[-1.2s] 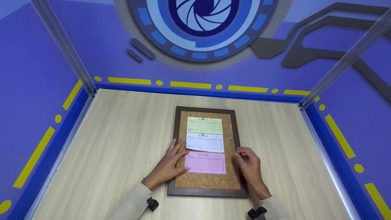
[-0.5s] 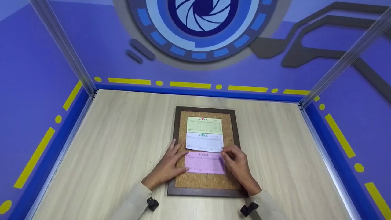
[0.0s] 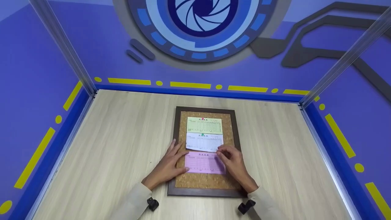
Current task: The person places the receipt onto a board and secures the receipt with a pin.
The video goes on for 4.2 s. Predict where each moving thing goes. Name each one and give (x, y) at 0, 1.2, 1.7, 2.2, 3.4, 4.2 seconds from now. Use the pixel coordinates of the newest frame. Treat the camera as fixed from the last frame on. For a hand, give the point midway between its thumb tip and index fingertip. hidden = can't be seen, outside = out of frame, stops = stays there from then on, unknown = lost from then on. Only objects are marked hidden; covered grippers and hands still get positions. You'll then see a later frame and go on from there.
small push pin: (218, 150) (205, 152) stops
right hand: (219, 154) (208, 156) stops

